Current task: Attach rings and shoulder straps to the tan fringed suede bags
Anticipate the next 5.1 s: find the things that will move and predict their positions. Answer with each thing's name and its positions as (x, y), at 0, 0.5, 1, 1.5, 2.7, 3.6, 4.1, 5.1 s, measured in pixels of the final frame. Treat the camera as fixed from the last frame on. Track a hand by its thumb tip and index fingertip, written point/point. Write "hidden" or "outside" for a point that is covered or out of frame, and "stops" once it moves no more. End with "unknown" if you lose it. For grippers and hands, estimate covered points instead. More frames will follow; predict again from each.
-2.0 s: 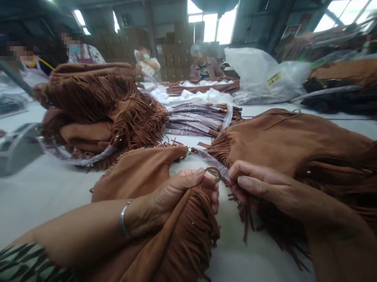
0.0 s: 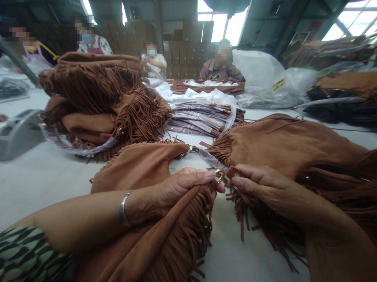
tan fringed suede bag: (147, 219) (153, 218) (151, 222) (153, 222) (150, 222) (147, 217) (145, 215) (138, 211)
plastic-wrapped shoulder strap: (214, 161) (217, 164) (219, 165) (221, 167) (222, 168) (216, 167) (216, 163) (212, 159)
gold metal ring: (219, 175) (216, 177) (214, 178) (214, 176) (214, 177) (209, 170) (206, 170) (204, 167)
left hand: (215, 173)/(221, 190) (211, 173)/(216, 189) (206, 174)/(211, 187) (211, 173)/(217, 186) (210, 172)/(210, 192) (207, 166)/(206, 188) (204, 164)/(212, 186) (203, 164)/(208, 185)
right hand: (228, 179)/(224, 188) (223, 189)/(229, 200) (223, 194)/(241, 208) (230, 184)/(237, 199) (223, 192)/(228, 207) (213, 182)/(218, 196) (218, 181)/(219, 195) (215, 176)/(215, 187)

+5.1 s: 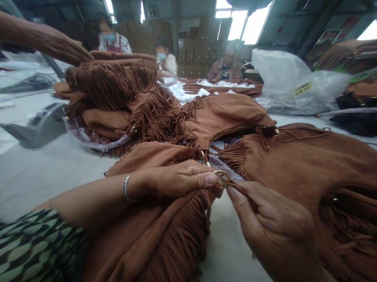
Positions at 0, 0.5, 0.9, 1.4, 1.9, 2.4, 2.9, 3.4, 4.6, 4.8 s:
tan fringed suede bag: (150, 218) (148, 222) (152, 220) (158, 212) (157, 212) (155, 216) (154, 218) (152, 217) (145, 236) (145, 241)
plastic-wrapped shoulder strap: (229, 170) (226, 170) (227, 170) (228, 170) (230, 169) (228, 170) (227, 171) (220, 169) (229, 187) (230, 189)
gold metal ring: (221, 179) (221, 181) (224, 182) (225, 183) (225, 181) (223, 181) (218, 180) (217, 177) (221, 221) (224, 226)
left hand: (221, 176)/(223, 198) (223, 182)/(220, 201) (223, 185)/(228, 199) (220, 183)/(224, 190) (222, 178)/(223, 190) (222, 177)/(221, 187) (218, 175)/(213, 184) (216, 172)/(212, 185) (226, 213)/(224, 218) (228, 218)/(225, 222)

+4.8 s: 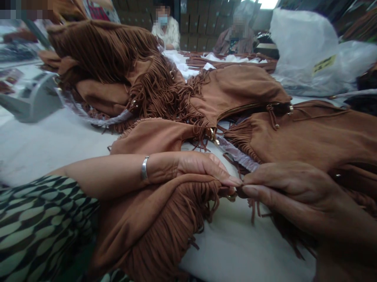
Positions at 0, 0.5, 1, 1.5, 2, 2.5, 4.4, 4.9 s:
tan fringed suede bag: (156, 204) (156, 197) (152, 202) (151, 191) (144, 179) (148, 173) hidden outside
plastic-wrapped shoulder strap: (242, 159) (241, 154) (238, 158) (253, 165) (255, 180) (238, 160) (220, 143) hidden
gold metal ring: (232, 193) (234, 185) (240, 202) (239, 169) (229, 177) (226, 183) hidden hidden
left hand: (237, 186)/(234, 189) (237, 178)/(235, 184) (244, 192)/(241, 200) (250, 191)/(238, 163) (229, 181)/(218, 174) (226, 193)/(222, 187) unknown
right hand: (242, 190)/(238, 197) (251, 180)/(245, 186) (249, 186)/(251, 194) (261, 160)/(265, 171) (258, 166)/(263, 179) (241, 159)/(236, 152) (224, 127)/(219, 127) unknown

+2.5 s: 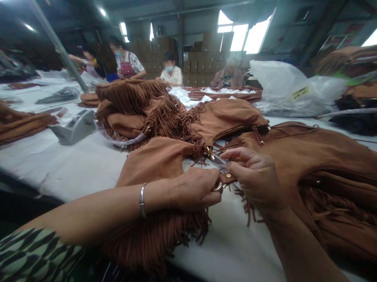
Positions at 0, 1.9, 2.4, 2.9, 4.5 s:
tan fringed suede bag: (156, 184) hidden (122, 67) (115, 86) (115, 86)
plastic-wrapped shoulder strap: (223, 166) (215, 158) outside hidden hidden
tan fringed suede bag: (224, 119) (224, 119) (224, 119) (217, 122) hidden
right hand: (225, 165)/(221, 160) (217, 144)/(213, 145) unknown

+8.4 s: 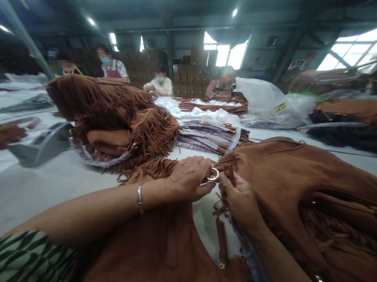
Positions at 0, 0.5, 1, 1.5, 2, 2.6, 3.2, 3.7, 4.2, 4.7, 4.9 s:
tan fringed suede bag: (159, 239) (153, 224) (152, 238) (152, 233) (149, 230) (151, 228) (147, 224) (146, 235) (147, 227) (145, 229) (146, 231)
plastic-wrapped shoulder strap: (240, 235) (235, 229) (239, 235) (236, 222) (236, 219) (226, 234) (226, 235) (239, 236) (233, 225) (233, 230) (233, 230)
gold metal ring: (213, 174) (210, 184) (208, 188) (204, 182) (205, 182) (208, 176) (209, 174) (213, 186) (209, 176) (209, 182) (210, 184)
left hand: (213, 182)/(209, 177) (208, 193)/(209, 181) (208, 198)/(207, 182) (203, 189)/(202, 179) (207, 193)/(202, 180) (206, 183)/(206, 171) (205, 185)/(215, 167) (206, 195)/(212, 184) (208, 187)/(213, 170) (207, 192)/(210, 177) (209, 194)/(209, 180)
right hand: (218, 171)/(218, 177) (205, 179)/(207, 182) (210, 180)/(214, 183) (216, 181)/(213, 189) (212, 184)/(217, 185) (206, 177)/(209, 184) (206, 174)/(209, 183) (211, 185)/(210, 188) (213, 177)/(213, 185) (210, 181)/(213, 183) (209, 183)/(212, 185)

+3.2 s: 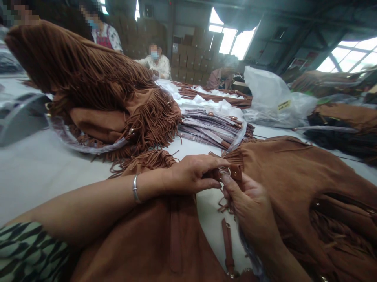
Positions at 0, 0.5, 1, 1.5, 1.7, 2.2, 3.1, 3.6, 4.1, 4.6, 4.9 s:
tan fringed suede bag: (153, 231) (151, 242) (152, 234) (151, 237) (150, 239) (151, 242) (150, 245) (150, 245) (150, 243) (150, 245) (150, 246)
plastic-wrapped shoulder strap: (247, 247) (264, 249) (254, 235) (254, 241) (254, 241) (261, 236) (254, 245) (250, 241) (254, 248) stops
gold metal ring: (224, 174) (227, 187) (223, 176) (223, 183) (224, 184) (222, 193) (220, 194) (219, 199) (218, 202) (219, 203) (220, 199)
left hand: (220, 186)/(232, 167) (219, 197)/(224, 184) (222, 188)/(227, 169) (221, 193)/(224, 177) (222, 196)/(222, 180) (222, 204)/(214, 188) (218, 207)/(211, 193) (216, 211)/(210, 198) (215, 211)/(214, 198) (217, 214)/(213, 197) (218, 214)/(209, 195)
right hand: (222, 174)/(223, 184) (227, 187)/(224, 189) (230, 178)/(226, 186) (227, 182)/(226, 183) (224, 185)/(225, 186) (241, 171)/(230, 191) (224, 183)/(225, 199) (222, 187)/(224, 200) (224, 192)/(230, 207) (225, 198)/(228, 211) (226, 197)/(230, 209)

